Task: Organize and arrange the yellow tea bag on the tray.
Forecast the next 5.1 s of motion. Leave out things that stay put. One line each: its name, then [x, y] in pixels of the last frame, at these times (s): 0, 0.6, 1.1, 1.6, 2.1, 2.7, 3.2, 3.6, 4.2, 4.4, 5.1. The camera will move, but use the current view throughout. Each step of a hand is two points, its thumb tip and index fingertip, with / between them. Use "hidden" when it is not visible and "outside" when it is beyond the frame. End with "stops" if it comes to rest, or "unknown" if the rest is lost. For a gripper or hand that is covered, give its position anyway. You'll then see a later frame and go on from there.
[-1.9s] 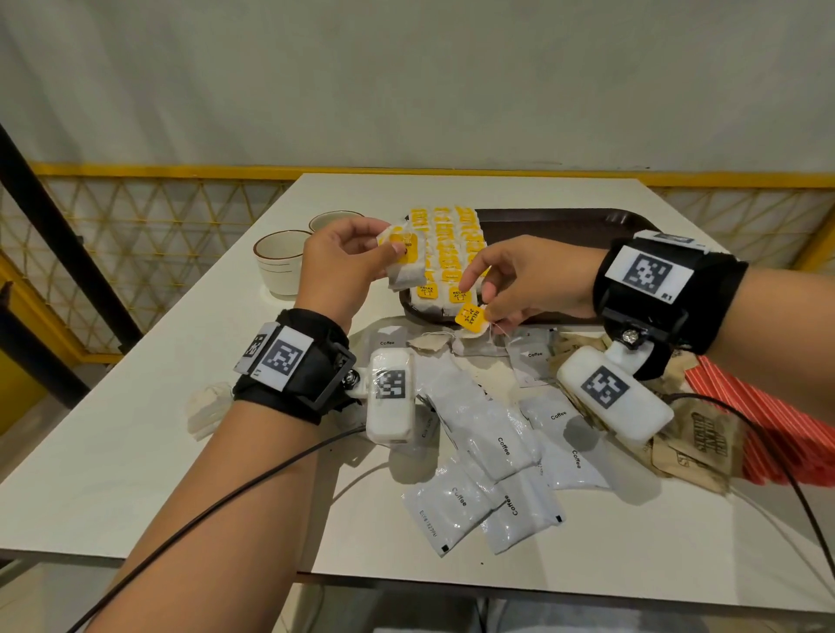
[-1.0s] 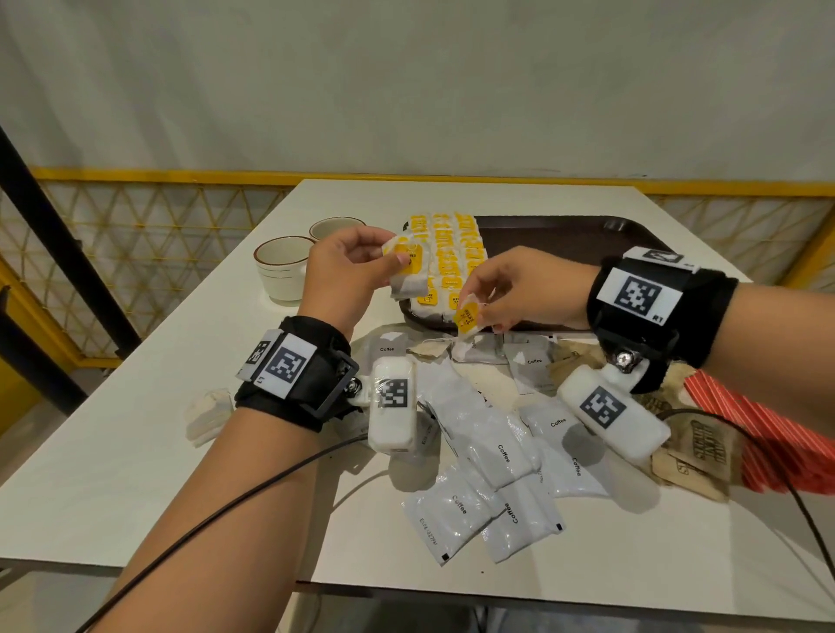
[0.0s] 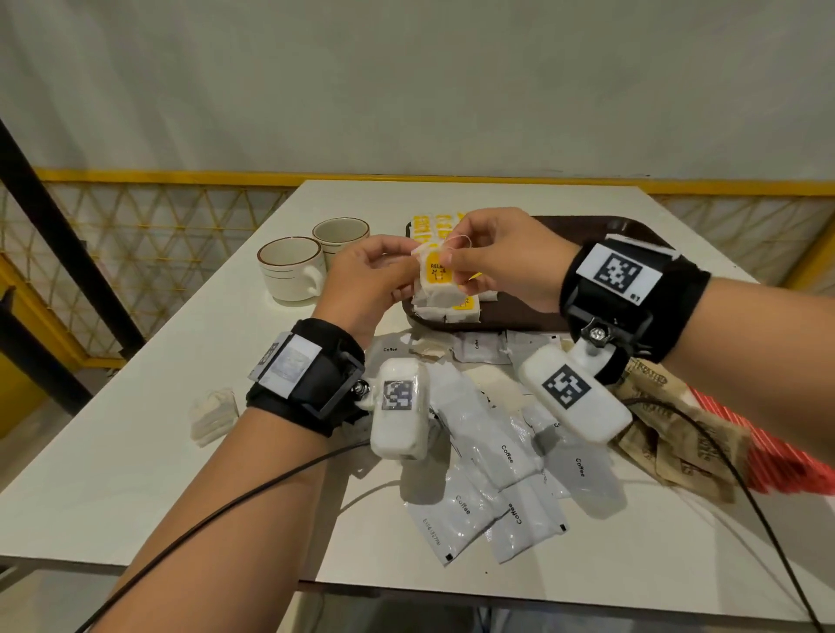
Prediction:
tea bag with yellow tag: [429, 290] [402, 270] [469, 265] [505, 286] [477, 294] [474, 293] [463, 290] stops
tea bag with yellow tag: [440, 274] [399, 253] [463, 255] hidden hidden hidden hidden hidden hidden hidden hidden
tea bag with yellow tag: [432, 346] [426, 348] [523, 251] [524, 287] [505, 304] [498, 299] [494, 294] [498, 295] [509, 301] [504, 305] [492, 305]
left hand: [421, 260]/[422, 251] [394, 246]/[379, 230] [460, 253]/[456, 238] [495, 278]/[498, 272] [471, 308]/[466, 289] [468, 317]/[459, 290] [470, 263]/[468, 266] [475, 263]/[475, 263] [478, 269]/[476, 273] [482, 266]/[479, 266] [460, 265]/[459, 262]
right hand: [439, 260]/[448, 254] [430, 351]/[421, 345] [535, 247]/[533, 246] [535, 283]/[531, 283] [519, 303]/[519, 285] [491, 314]/[501, 284] [488, 308]/[498, 279] [504, 297]/[509, 287] [518, 297]/[520, 290] [512, 304]/[518, 295] [521, 287]/[516, 282]

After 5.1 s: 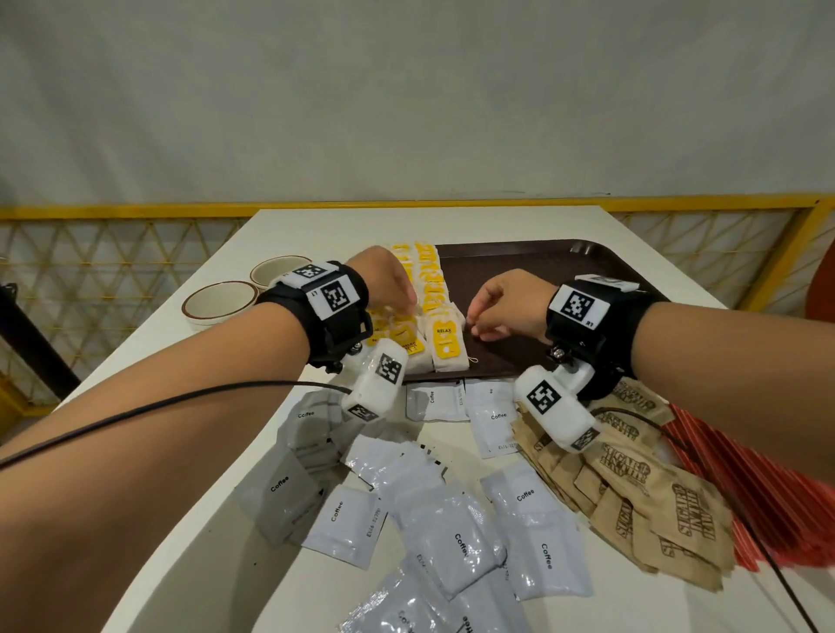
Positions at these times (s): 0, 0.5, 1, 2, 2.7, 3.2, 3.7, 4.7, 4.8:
left hand: [413, 305]/[412, 301] [431, 296]/[417, 296] [425, 302]/[410, 302] [433, 296]/[414, 296] [436, 301]/[436, 304] [431, 303]/[427, 300] [429, 319]/[426, 311] [431, 295]/[419, 294] [428, 295]/[420, 295]
right hand: [479, 327]/[473, 323] [457, 325]/[453, 317] [446, 315]/[450, 321] [450, 316]/[450, 317] [451, 325]/[458, 317] [444, 322]/[452, 322] [446, 333]/[450, 328] [450, 328]/[451, 329] [453, 324]/[454, 325]

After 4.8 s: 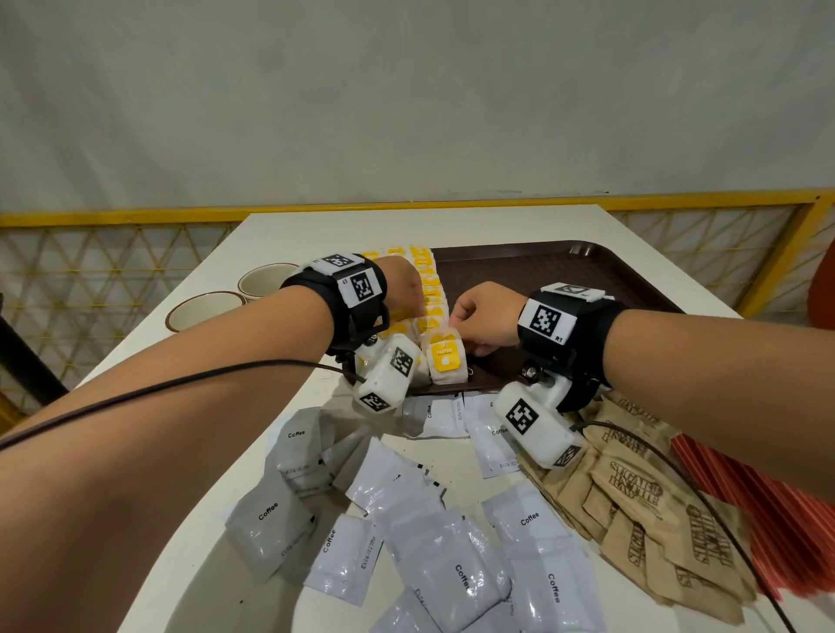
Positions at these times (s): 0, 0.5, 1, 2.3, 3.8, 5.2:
left hand: [424, 302]/[416, 301] [434, 327]/[415, 324] [429, 322]/[418, 320] [432, 309]/[423, 309] [437, 328]/[423, 321] [424, 311]/[411, 313]
right hand: [450, 332]/[452, 334] [446, 359]/[451, 349] [456, 376]/[462, 344] [458, 348]/[460, 339] [456, 368]/[457, 354] [443, 370]/[453, 358]

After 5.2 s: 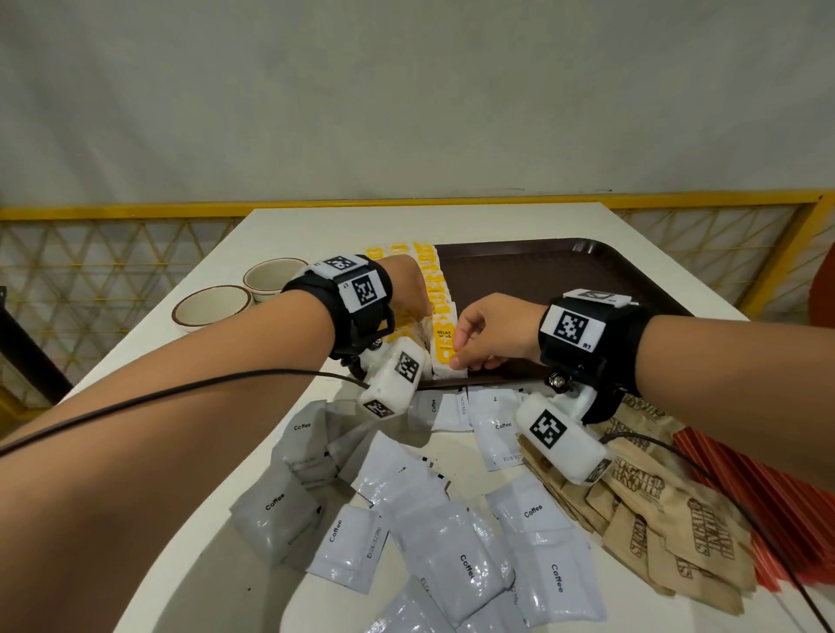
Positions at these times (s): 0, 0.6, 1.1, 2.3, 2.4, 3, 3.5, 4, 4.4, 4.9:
left hand: [428, 307]/[415, 308] [434, 305]/[420, 304] [435, 304]/[421, 303] [390, 255]/[370, 275] [386, 245]/[369, 270] [382, 232]/[367, 261] [380, 335]/[376, 328] [381, 358]/[367, 339] stops
right hand: [446, 365]/[456, 353] [452, 337]/[456, 340] [449, 337]/[447, 312] [454, 310]/[454, 309] [451, 304]/[453, 304] [451, 290]/[446, 299] [421, 335]/[415, 322] [399, 369]/[413, 347] [393, 375]/[394, 342] [391, 346]/[367, 334]

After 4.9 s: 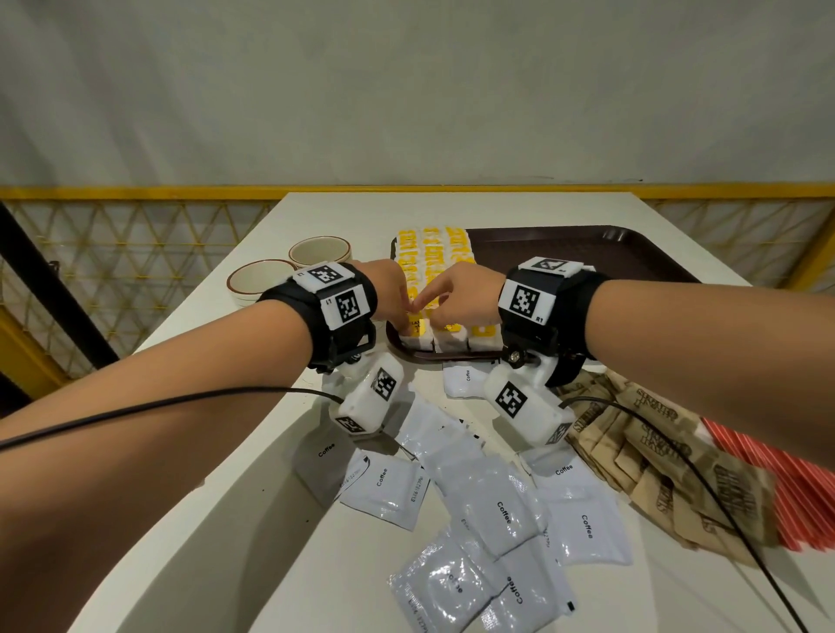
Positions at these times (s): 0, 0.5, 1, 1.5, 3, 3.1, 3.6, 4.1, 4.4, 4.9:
tea bag with yellow tag: [182, 486] [182, 486] [182, 486] [185, 451] [451, 267] [453, 277] [443, 306] [423, 329] [416, 324] [411, 322]
left hand: [415, 330]/[402, 312] [415, 329]/[404, 309] [327, 311]/[329, 300] [180, 490]/[187, 437] [445, 280]/[441, 268] [437, 290]/[437, 276] [430, 326]/[432, 312] [418, 332]/[404, 334] [411, 330]/[396, 331] [409, 314]/[400, 322]
right hand: [429, 319]/[406, 307] [436, 320]/[422, 307] [428, 322]/[426, 313] [440, 329]/[428, 326] [456, 257]/[463, 245] [455, 262]/[458, 255] [436, 289]/[436, 287] [427, 298]/[426, 289] [429, 332]/[414, 341] [428, 329]/[404, 340]

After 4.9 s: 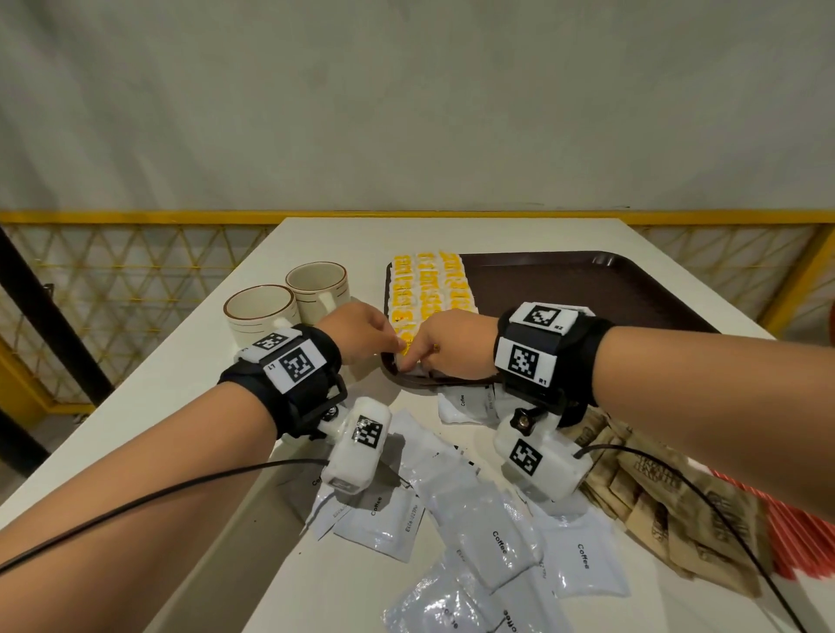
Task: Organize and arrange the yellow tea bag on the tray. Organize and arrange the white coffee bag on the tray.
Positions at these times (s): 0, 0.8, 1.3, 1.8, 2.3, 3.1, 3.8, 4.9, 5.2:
bunch of white coffee bags: [487, 530] [487, 530] [487, 530] [487, 530] [487, 530] [487, 530] [487, 530] [480, 382] [465, 352]
left hand: [404, 339]/[395, 347] [405, 342]/[396, 334] [420, 339]/[403, 337] [395, 334]/[392, 339] [416, 357]/[400, 326] [410, 326]/[406, 300] [399, 317]/[414, 286] [458, 426]/[451, 416] [443, 354]/[440, 353]
right hand: [423, 354]/[398, 365] [444, 342]/[411, 360] [478, 356]/[477, 324] [471, 358]/[474, 325] [472, 353]/[476, 319] [479, 329]/[468, 330] [478, 298]/[470, 277] [505, 353]/[488, 322] [495, 365]/[472, 317]

